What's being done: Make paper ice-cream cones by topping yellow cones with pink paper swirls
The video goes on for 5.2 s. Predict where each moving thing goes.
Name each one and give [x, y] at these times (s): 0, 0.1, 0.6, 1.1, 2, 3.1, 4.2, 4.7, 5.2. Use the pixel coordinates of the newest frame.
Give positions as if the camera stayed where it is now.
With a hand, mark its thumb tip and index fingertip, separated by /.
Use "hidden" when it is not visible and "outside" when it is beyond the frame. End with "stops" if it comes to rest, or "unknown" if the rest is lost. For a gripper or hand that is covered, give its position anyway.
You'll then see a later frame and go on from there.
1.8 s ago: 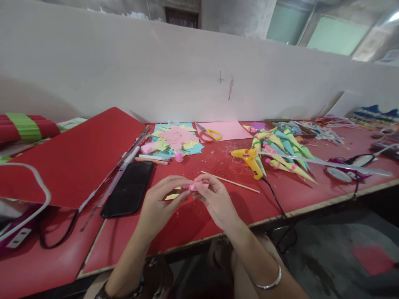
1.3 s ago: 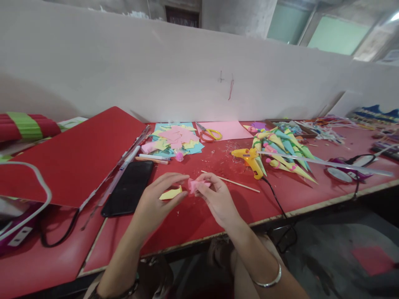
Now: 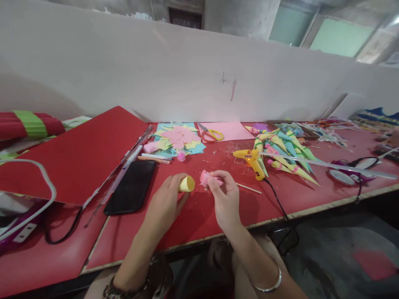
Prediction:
pink paper swirl: [208, 179] [205, 181] [201, 188] [199, 191] [196, 193] [195, 188] [186, 190] [179, 187] [184, 188]
yellow paper cone: [186, 184] [188, 185] [186, 188] [181, 189] [185, 194] [187, 190] [194, 197] [190, 194] [194, 192]
left hand: [186, 189]/[188, 179] [187, 191]/[191, 179] [190, 191]/[190, 177] [185, 189]/[184, 170] [182, 197]/[189, 192] [197, 204]/[195, 173] [179, 193]/[183, 186] [169, 190]/[175, 183] [171, 189]/[179, 187]
right hand: [209, 178]/[211, 177] [206, 181]/[208, 180] [197, 188]/[199, 188] [192, 192]/[191, 192] [190, 198]/[185, 185] [189, 198]/[187, 186] [183, 203]/[178, 186] [187, 202]/[183, 183] [187, 202]/[185, 188]

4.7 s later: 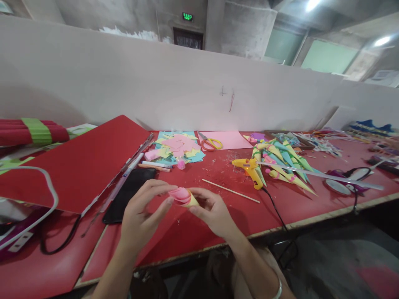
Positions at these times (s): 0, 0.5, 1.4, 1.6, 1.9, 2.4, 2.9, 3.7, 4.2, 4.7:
pink paper swirl: [180, 195] [185, 196] [179, 194] [177, 196] [184, 197] [183, 208] [186, 209] [184, 220] [185, 215] [182, 202]
yellow paper cone: [191, 202] [195, 201] [189, 203] [186, 203] [189, 205] [188, 212] [189, 214] [174, 221] [174, 219] [172, 207]
left hand: [171, 198]/[177, 191] [173, 198]/[181, 195] [167, 194]/[176, 191] [166, 194]/[175, 191] [169, 200]/[175, 182] [188, 220]/[192, 202] [189, 220]/[193, 203] [203, 223]/[198, 222] [201, 215]/[194, 222] [188, 200]/[184, 202]
right hand: [188, 211]/[184, 191] [188, 210]/[186, 197] [185, 214]/[179, 200] [184, 213]/[186, 213] [186, 210]/[184, 212] [183, 216]/[179, 216] [185, 214]/[178, 214] [189, 218]/[179, 223] [185, 223]/[177, 228] [193, 208]/[192, 195]

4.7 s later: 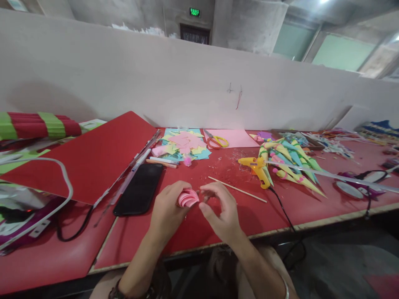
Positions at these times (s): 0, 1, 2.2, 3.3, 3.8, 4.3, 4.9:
pink paper swirl: [189, 198] [198, 195] [197, 210] [200, 213] [204, 210] [203, 202] [203, 192]
yellow paper cone: [180, 202] [188, 199] [188, 210] [197, 204] [201, 201] [201, 213] [199, 211]
left hand: [195, 195]/[191, 197] [198, 202]/[199, 195] [204, 202]/[203, 209] [196, 208]/[202, 208] [194, 212]/[201, 217] [201, 216]/[202, 220] [204, 228]/[200, 235]
right hand: [200, 203]/[200, 191] [209, 193]/[203, 194] [185, 221]/[186, 197] [184, 223]/[185, 201] [188, 219]/[187, 202] [193, 219]/[188, 205] [201, 207]/[189, 203]

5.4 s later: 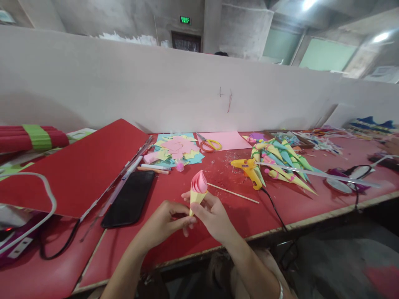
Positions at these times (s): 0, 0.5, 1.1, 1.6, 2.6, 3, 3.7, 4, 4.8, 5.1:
pink paper swirl: [199, 182] [196, 177] [197, 173] [201, 171] [171, 196] [174, 201] [180, 201] [183, 195] [178, 177] [180, 176]
yellow paper cone: [195, 199] [193, 196] [194, 191] [196, 189] [176, 209] [175, 213] [176, 213] [180, 207] [181, 195] [183, 194]
left hand: [198, 219]/[193, 230] [196, 211]/[191, 226] [195, 206]/[193, 222] [196, 207]/[194, 222] [193, 205]/[192, 186] [195, 204]/[188, 213] [196, 206]/[192, 208] [194, 205]/[192, 199] [190, 198]/[186, 201] [190, 197]/[187, 196]
right hand: [189, 205]/[183, 197] [187, 205]/[179, 199] [189, 202]/[182, 197] [191, 199]/[184, 195] [175, 221]/[168, 220] [179, 223]/[179, 227] [181, 221]/[172, 220] [182, 218]/[175, 216] [183, 213]/[180, 222] [186, 211]/[185, 217]

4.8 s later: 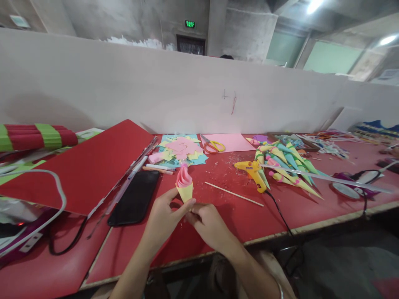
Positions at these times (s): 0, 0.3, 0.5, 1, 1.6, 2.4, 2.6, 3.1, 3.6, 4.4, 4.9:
pink paper swirl: [183, 177] [185, 176] [186, 171] [181, 172] [184, 166] [193, 171] [201, 181] [208, 174] [215, 176] [210, 178] [209, 174]
yellow paper cone: [186, 194] [188, 194] [188, 189] [186, 191] [188, 185] [194, 189] [199, 195] [203, 190] [206, 190] [204, 194] [206, 189]
left hand: [195, 198]/[191, 200] [195, 197]/[192, 196] [198, 200]/[194, 200] [192, 206]/[193, 213] [193, 200]/[190, 210] [196, 201]/[194, 207] [198, 203]/[196, 210] [196, 208]/[196, 218] [194, 207]/[199, 211] [195, 212]/[199, 215] [183, 175]/[184, 160]
right hand: [187, 213]/[184, 222] [191, 211]/[189, 217] [191, 208]/[187, 209] [189, 206]/[185, 221] [190, 204]/[188, 220] [198, 202]/[192, 190] [199, 201]/[195, 198] [197, 201]/[194, 204] [200, 197]/[196, 198] [199, 201]/[194, 207] [203, 198]/[208, 212]

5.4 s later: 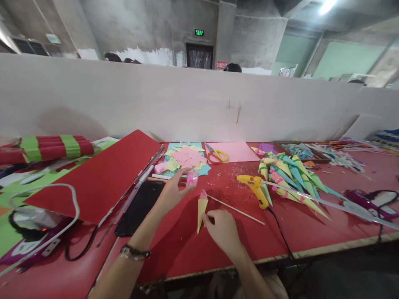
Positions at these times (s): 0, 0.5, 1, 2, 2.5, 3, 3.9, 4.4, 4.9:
yellow paper cone: [201, 213] [194, 219] stops
bright pink clay lump: [192, 179] [195, 196] [194, 199] [193, 200] [193, 201] [190, 200] [198, 205] [200, 202] [199, 202]
clear plastic clay wrapper: [192, 177] [196, 195] [194, 198] [193, 199] [191, 200] [189, 199] [191, 200] [183, 198] [165, 177]
left hand: [195, 183]/[193, 171] [198, 198]/[200, 194] [196, 205]/[202, 197] [189, 203]/[190, 208] [187, 203]/[187, 209] [184, 203]/[184, 208] [185, 202]/[181, 210] [180, 201]/[174, 217] [187, 202]/[182, 184]
right hand: [205, 214]/[207, 229] [200, 201]/[197, 191] [201, 195]/[195, 195] [192, 206]/[191, 196] [196, 203]/[190, 198] [192, 207]/[189, 202] [195, 208]/[199, 202] [200, 197]/[200, 197] [198, 198]/[199, 197]

